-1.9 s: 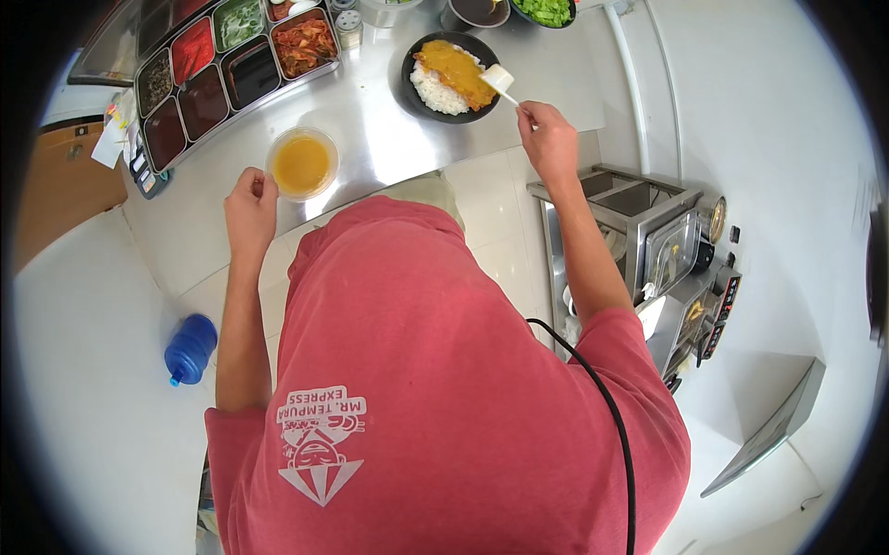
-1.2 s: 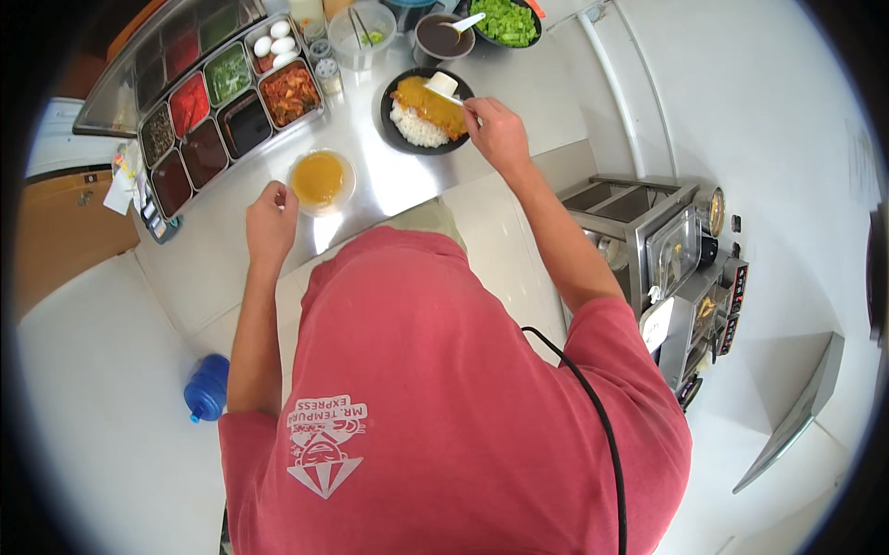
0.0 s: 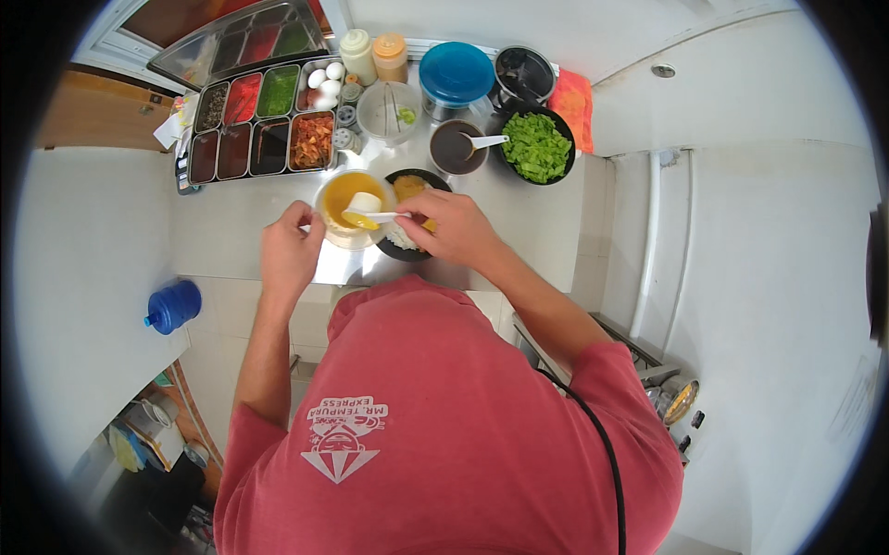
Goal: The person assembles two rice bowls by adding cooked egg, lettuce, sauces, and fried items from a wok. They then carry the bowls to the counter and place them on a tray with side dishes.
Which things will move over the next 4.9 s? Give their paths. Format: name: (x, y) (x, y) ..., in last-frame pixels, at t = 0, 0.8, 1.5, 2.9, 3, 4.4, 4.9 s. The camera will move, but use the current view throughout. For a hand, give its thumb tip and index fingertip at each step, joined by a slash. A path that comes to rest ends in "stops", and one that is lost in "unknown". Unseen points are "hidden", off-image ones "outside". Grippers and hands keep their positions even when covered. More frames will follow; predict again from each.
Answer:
black bowl of rice and cutlet: (411, 208) (413, 214) (363, 218) (387, 203) stops
clear tub of yellow sauce: (354, 207) (485, 218) stops
small white ladle: (368, 212) (498, 224) stops
green lettuce leaves: hidden hidden hidden (586, 128) (555, 142) (398, 221) (413, 221)
left hand: (320, 217)/(316, 224) (385, 196)/(372, 185) (352, 259)/(353, 260) (361, 233)/(363, 236) (351, 234)/(354, 235) (377, 240)/(383, 233) (396, 221)/(404, 210)
right hand: (405, 221)/(403, 213) (458, 283)/(462, 267) (424, 223)/(437, 211) (596, 131)/(596, 127) (569, 146)/(568, 140) (413, 237)/(413, 228) (418, 235)/(427, 219)

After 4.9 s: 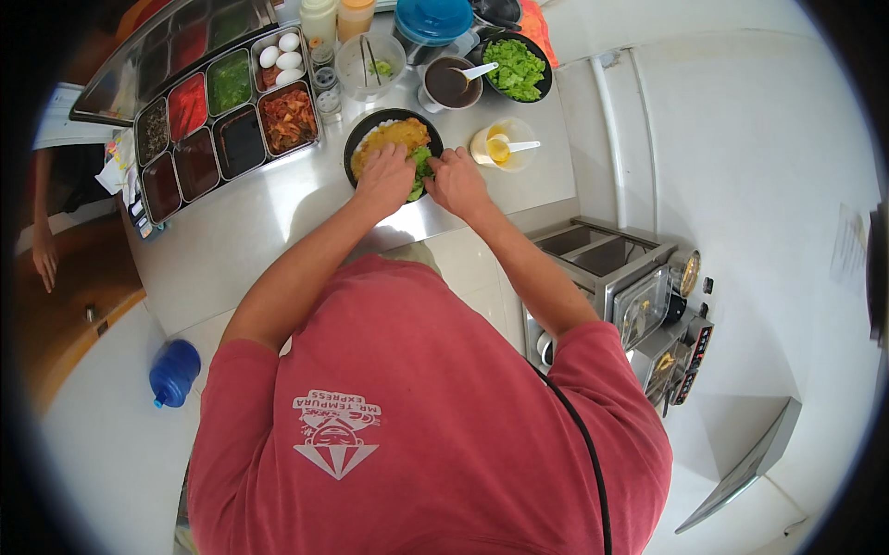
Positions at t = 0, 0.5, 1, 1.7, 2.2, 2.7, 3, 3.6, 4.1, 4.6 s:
orange squeeze bottle: (356, 15) (356, 15) (362, 3) (504, 139) (498, 181) (504, 167) (497, 164) (493, 175) (485, 175) (464, 178)
left hand: (404, 174)/(408, 161) (403, 205)/(405, 189) (289, 319)/(284, 311) (282, 265)/(281, 256) stops
right hand: (427, 182)/(430, 164) (397, 106)/(412, 74) (341, 12)/outside (486, 129)/(535, 89) (484, 194)/(485, 158) (494, 189)/(487, 153) (484, 185)/(479, 150) (486, 196)/(472, 169) (478, 195)/(461, 167) (451, 189)/(440, 163)

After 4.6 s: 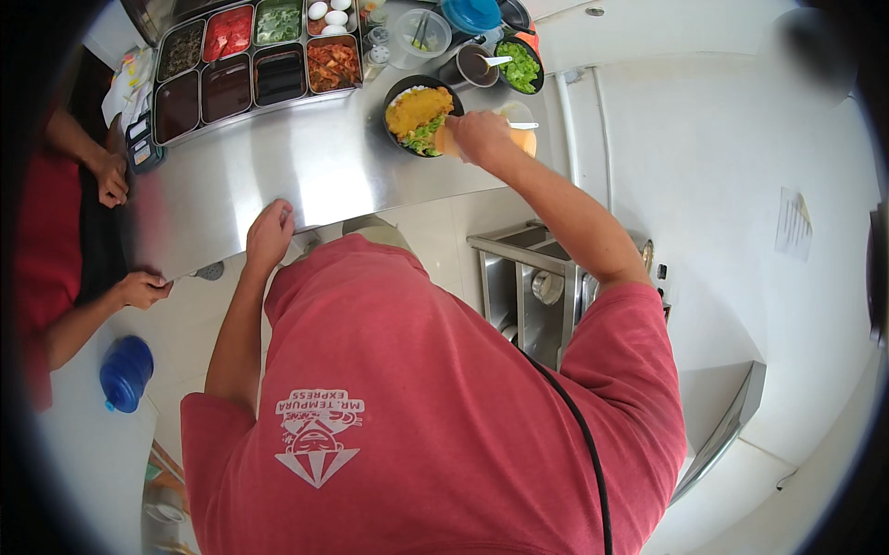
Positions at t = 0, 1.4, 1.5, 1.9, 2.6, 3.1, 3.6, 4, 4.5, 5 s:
orange squeeze bottle: (483, 142) outside stops
glass shaker of black seasoning: (378, 37) (378, 37) (378, 37) (387, 12) (485, 105) (485, 96) (469, 104) (495, 94) outside (374, 41)
left hand: (290, 216)/(287, 210) (375, 55)/(361, 42) (379, 53)/(367, 41) (391, 21)/(371, 13) (311, 177)/(299, 180) (295, 185)/(287, 186) (294, 185)/(286, 186) (293, 183)/(285, 186) (293, 192)/(288, 194) (290, 235)/(286, 238)
right hand: (469, 152)/(460, 129) outside outside (464, 16)/outside (479, 122)/(482, 89) (480, 110)/(478, 73) (470, 125)/(455, 87) (491, 116)/(481, 78) (431, 8)/outside (359, 54)/(379, 32)

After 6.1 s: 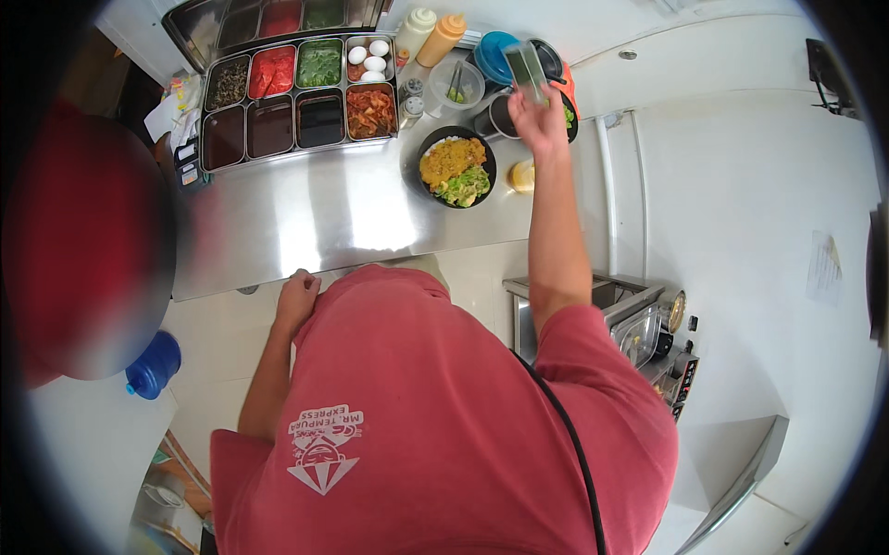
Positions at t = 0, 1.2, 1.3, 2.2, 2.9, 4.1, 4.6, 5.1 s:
black bowl of rice and cutlet: (457, 168) (457, 168) (457, 168) (457, 168) (457, 168) (456, 164) (412, 173) (346, 182)
glass shaker of green flakes: (525, 71) (512, 164) (517, 170) (490, 167) (490, 155) (412, 71) stops
left hand: (319, 281)/(313, 282) (307, 287)/(299, 283) (299, 289)/(293, 286) (287, 295)/(284, 299) (288, 289)/(287, 293) (293, 331)/(293, 332) (289, 290)/(290, 292) (287, 306)/(288, 308)
right hand: (535, 82)/(520, 79) (505, 164)/(527, 166) (502, 165)/(525, 166) (473, 166)/(499, 160) (486, 151)/(498, 152) (476, 120)/(480, 127) (459, 148)/(448, 163) (426, 226)/(416, 238)

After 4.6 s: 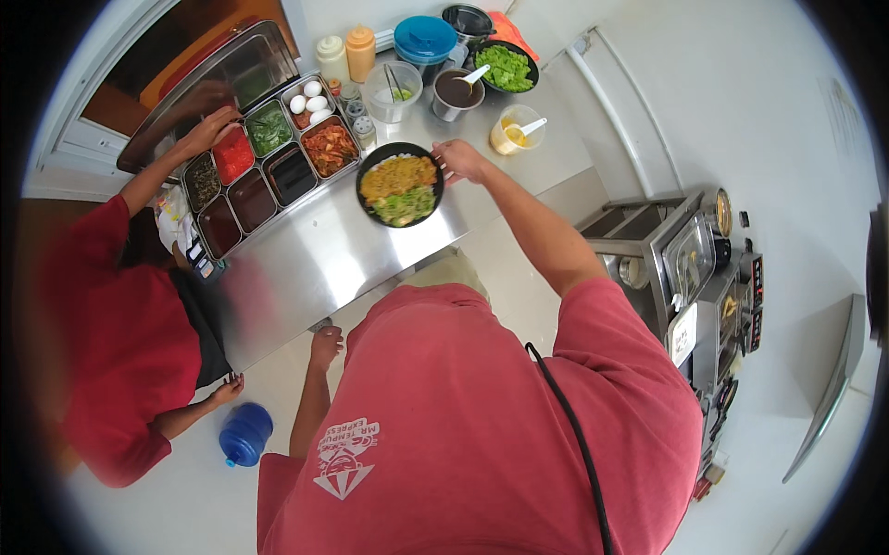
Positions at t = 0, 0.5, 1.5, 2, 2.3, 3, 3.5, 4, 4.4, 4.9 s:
black bowl of rice and cutlet: (400, 185) (344, 218) hidden hidden hidden hidden hidden hidden hidden hidden
white plastic rice paddle: hidden hidden (688, 446) (688, 446) (688, 446) (688, 446) (682, 448) (734, 435) (731, 416) (738, 409)
left hand: (339, 330)/(341, 331) (342, 344)/(344, 346) (536, 264)/(532, 266) (616, 326)/(612, 325) (619, 356)/(614, 353) (649, 432)/(648, 428) (644, 425)/(640, 420) (621, 427)/(616, 425) (622, 436)/(617, 433) (610, 440)/(605, 438)
right hand: (433, 144)/(431, 160) (435, 227)/(432, 241) (521, 376)/(519, 377) (558, 408)/(552, 404) (551, 402)/(541, 398) (609, 473)/(605, 471) (680, 450)/(683, 453) (733, 441)/(734, 437) (734, 417)/(733, 416) (740, 412)/(741, 409)

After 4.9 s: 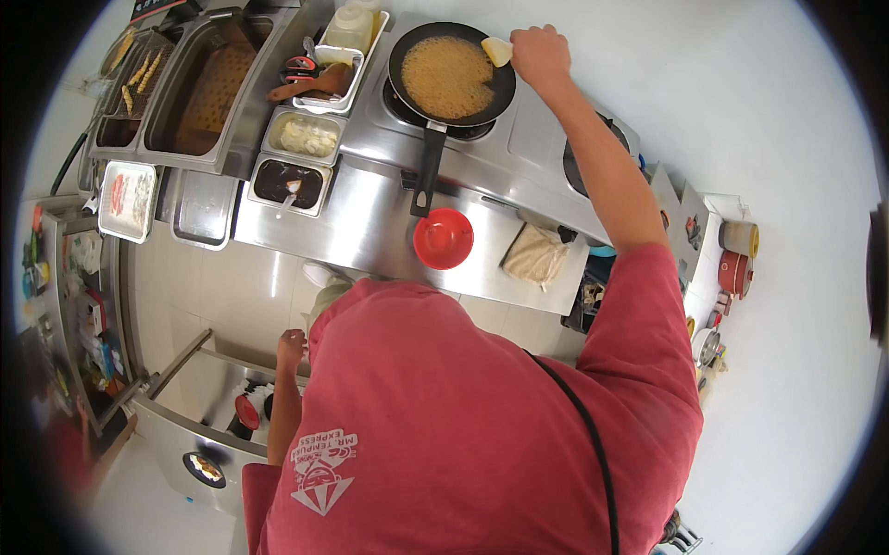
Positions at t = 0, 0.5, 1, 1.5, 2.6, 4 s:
white plastic rice paddle: (500, 51) (484, 70) (462, 62) (456, 37) (458, 48) (389, 90)
black frying pan: (450, 75) (450, 75) (450, 75) (450, 75) (450, 75) (384, 87)
left hand: (301, 333)/(302, 332) (300, 333)/(302, 332) (295, 331)/(297, 330) (323, 297)/(322, 293) (411, 188)/(414, 205) (360, 201)/(357, 231)
right hand: (521, 51)/(516, 45) (509, 62)/(506, 60) (487, 46)/(480, 43) (475, 28)/(466, 26) (486, 48)/(470, 45) (425, 78)/(423, 76)

